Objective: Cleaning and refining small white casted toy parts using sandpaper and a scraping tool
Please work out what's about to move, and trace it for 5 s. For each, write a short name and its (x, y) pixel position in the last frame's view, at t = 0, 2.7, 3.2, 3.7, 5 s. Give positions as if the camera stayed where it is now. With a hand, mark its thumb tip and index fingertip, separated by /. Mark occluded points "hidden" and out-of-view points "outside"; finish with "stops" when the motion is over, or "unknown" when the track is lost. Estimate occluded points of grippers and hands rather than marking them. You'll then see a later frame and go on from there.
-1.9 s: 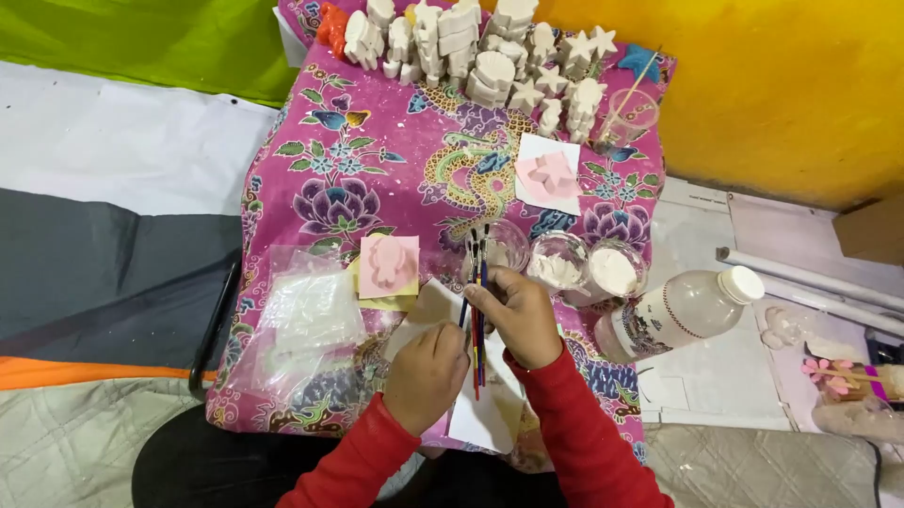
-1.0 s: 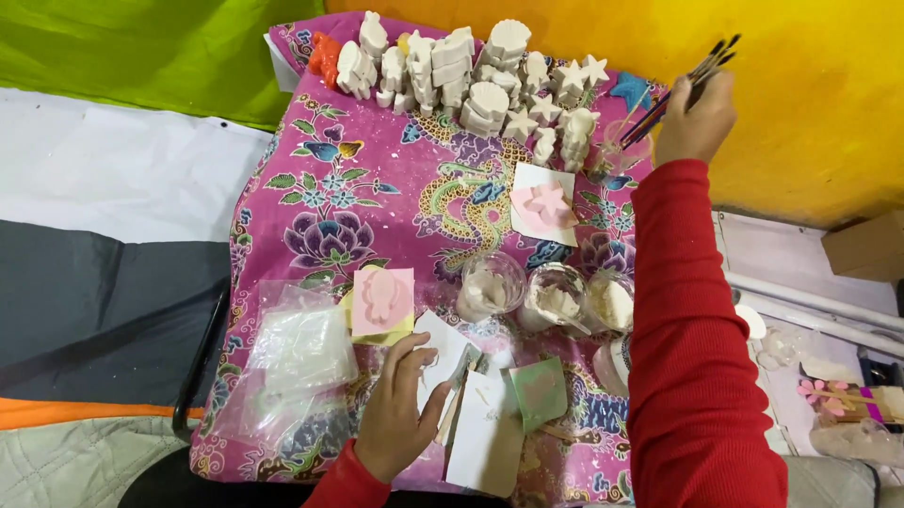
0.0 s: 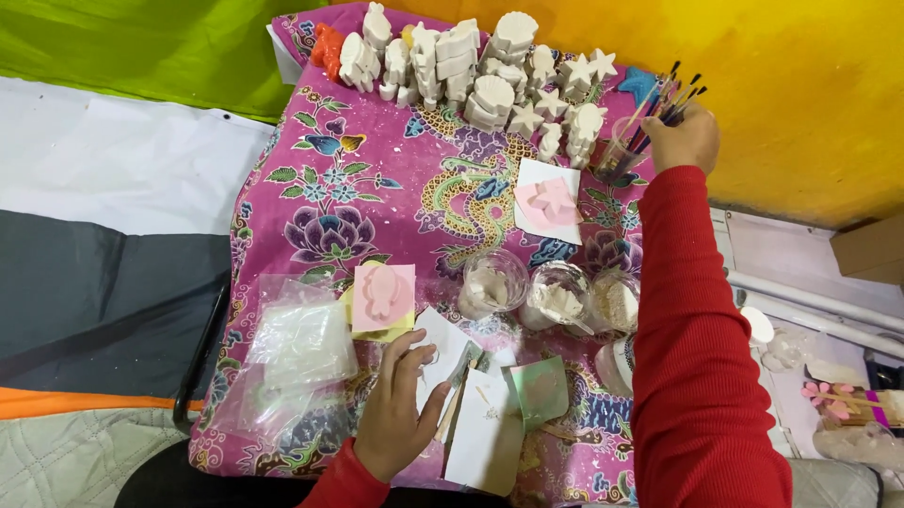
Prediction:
bunch of thin paintbrushes: (653, 119) (634, 110) stops
right hand: (652, 122)/(661, 127) (869, 313)/(884, 285) (886, 328)/(900, 311) (562, 392)/(557, 381) (584, 410)/(583, 394)

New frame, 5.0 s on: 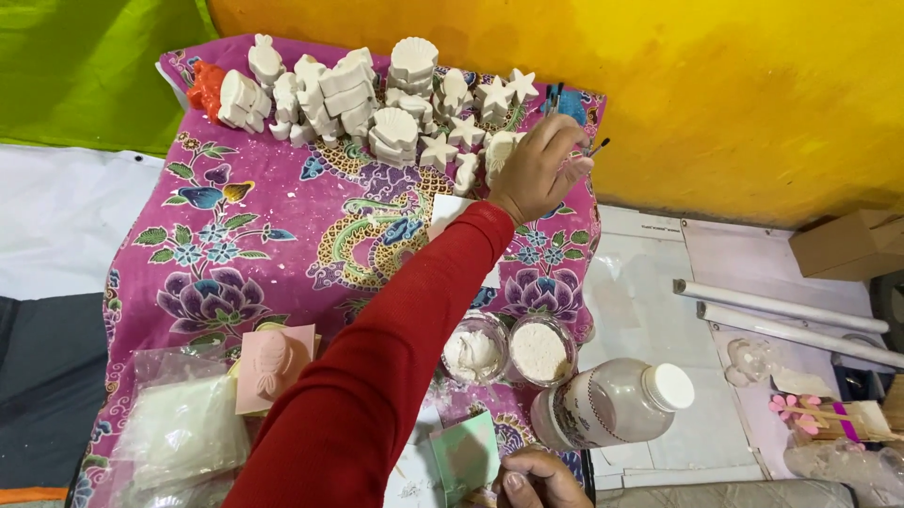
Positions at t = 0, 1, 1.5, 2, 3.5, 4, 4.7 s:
green silicone mold: (465, 454) (465, 454) (465, 454) (465, 454) (465, 454) (464, 435) (449, 465)
left hand: (589, 155)/(586, 142) (533, 129)/(531, 119) (280, 312)/(281, 303) (114, 439)/(116, 419) outside/(346, 483) (381, 501)/(365, 478) (400, 479)/(391, 446)
right hand: (510, 482)/(508, 463) (515, 494)/(514, 475) (488, 196)/(477, 191) (484, 203)/(484, 198) (423, 429)/(416, 420) (450, 479)/(456, 451) (465, 446)/(467, 417)

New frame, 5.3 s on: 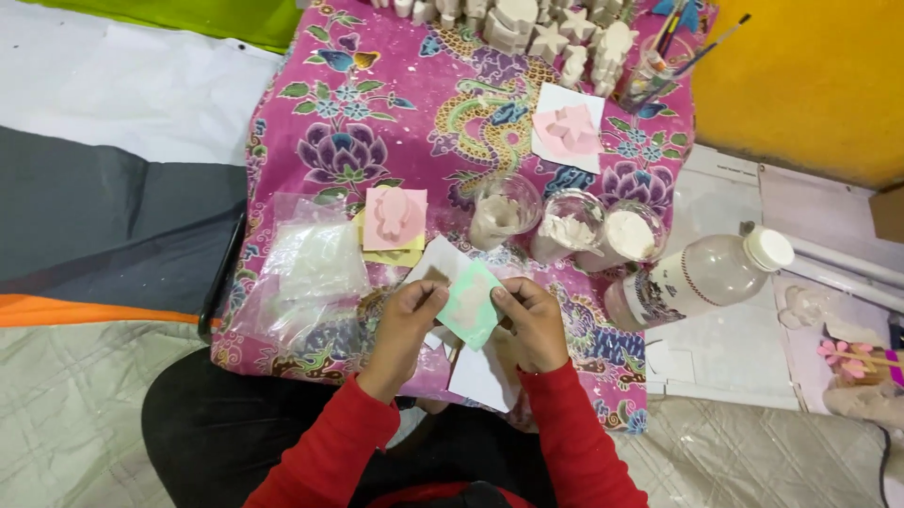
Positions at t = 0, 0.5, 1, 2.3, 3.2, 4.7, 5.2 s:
green silicone mold: (472, 305) (455, 313) (456, 316) (447, 314) (448, 327) (441, 308) (458, 297)
white plaster seahorse figure: (470, 303) (451, 311) (452, 315) (447, 312) (450, 322) (441, 300) (449, 297)
left hand: (445, 290)/(450, 295) (426, 302)/(424, 319) (423, 299)/(419, 315) (445, 327)/(437, 302) (454, 324)/(445, 311) (445, 304)/(438, 295) (454, 300)/(446, 287)
right hand: (491, 288)/(487, 286) (482, 297)/(479, 301) (488, 297)/(485, 305) (480, 305)/(476, 310) (484, 299)/(480, 304) (460, 316)/(466, 287) (475, 304)/(480, 285)

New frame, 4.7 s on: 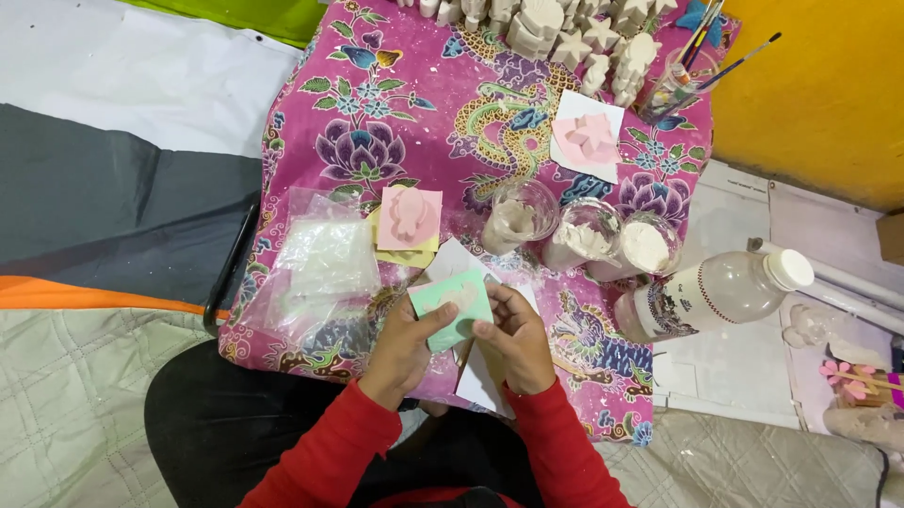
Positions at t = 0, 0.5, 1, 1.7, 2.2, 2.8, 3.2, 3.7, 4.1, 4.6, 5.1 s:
green silicone mold: (452, 308) (469, 298) (473, 297) (472, 299) (477, 304) (479, 314) (486, 321) (501, 323) (508, 319) (541, 321) (542, 327)
white plaster seahorse figure: (456, 301) (464, 298) (465, 297) (469, 310) (472, 315) (482, 315) (475, 322) (481, 310) (478, 303) (471, 300) (482, 318)
left hand: (458, 305)/(450, 295) (468, 301)/(458, 287) (482, 302)/(467, 286) (463, 309)/(469, 294) (479, 328)/(480, 304) (490, 329)/(484, 307) (474, 316)/(484, 304) (493, 324)/(489, 298) (480, 308)/(482, 296) (467, 295)/(472, 289) (479, 313)/(474, 281)
right hand: (472, 318)/(478, 288) (487, 306)/(492, 287) (497, 303)/(501, 298) (500, 299)/(493, 301) (506, 302)/(496, 299) (506, 283)/(497, 294) (505, 284)/(500, 296) (515, 282)/(513, 292) (531, 280)/(525, 289) (550, 283)/(546, 283) (541, 310)/(537, 292)

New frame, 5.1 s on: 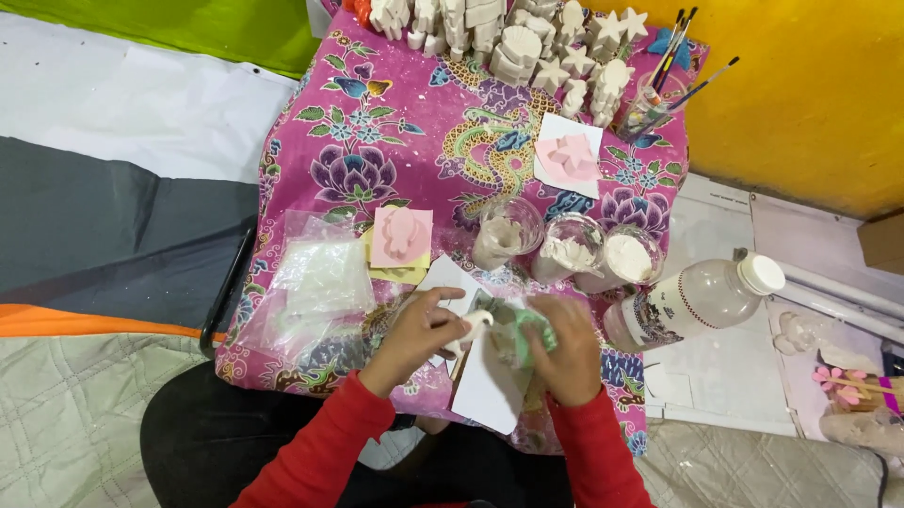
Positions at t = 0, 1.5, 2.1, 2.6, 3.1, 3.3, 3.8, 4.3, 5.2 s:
green silicone mold: (528, 336) hidden hidden hidden hidden hidden (546, 331) stops
white plaster seahorse figure: (470, 329) (469, 311) (491, 309) (492, 305) (480, 317) (504, 278) (578, 159) (560, 35) hidden
left hand: (467, 324)/(462, 293) (463, 301)/(471, 297) (487, 307)/(492, 286) (489, 306)/(492, 285) (482, 323)/(486, 285) (474, 325)/(485, 282) (455, 290)/(458, 261) (472, 335)/(472, 320) (462, 338)/(465, 319)
right hand: (527, 319)/(523, 302) (503, 309)/(497, 300) (506, 303)/(516, 274) (507, 301)/(514, 274) (499, 336)/(496, 286) (483, 340)/(472, 296) (578, 182)/(588, 146) (562, 54)/(579, 15) (585, 57)/(597, 51)

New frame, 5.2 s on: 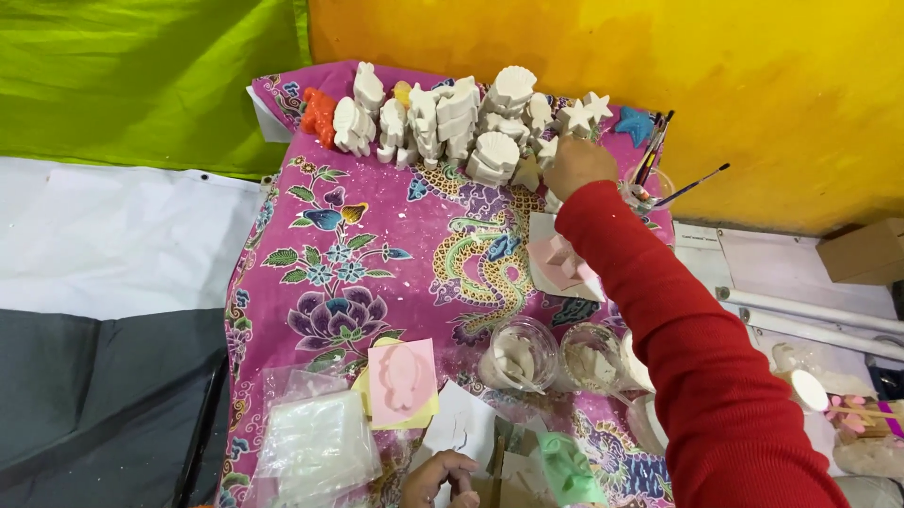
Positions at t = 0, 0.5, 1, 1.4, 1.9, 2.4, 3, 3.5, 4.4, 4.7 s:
green silicone mold: (569, 468) (569, 468) (569, 468) (569, 468) (569, 468) (531, 471) (542, 476) (530, 484) (536, 476) (539, 460)
clear plastic bag: (304, 466) (304, 466) (304, 466) (304, 466) (304, 466) (304, 466) (290, 468) (294, 491) outside outside
left hand: (476, 496)/(475, 469) (474, 491)/(473, 466) (471, 490)/(472, 466) (463, 465)/(464, 469) (463, 471)/(453, 490) (423, 493)/(411, 484) (293, 461)/(281, 439) (259, 443)/(271, 441) (340, 505)/(359, 490) (353, 494)/(358, 464)
right hand: (560, 164)/(570, 156) (563, 174)/(568, 168) (553, 174)/(568, 162) (567, 146)/(584, 145) (527, 422)/(537, 432) (524, 495)/(522, 483) (469, 507)/(462, 491) (502, 491)/(495, 480) (557, 475)/(554, 468) outside/(495, 507)

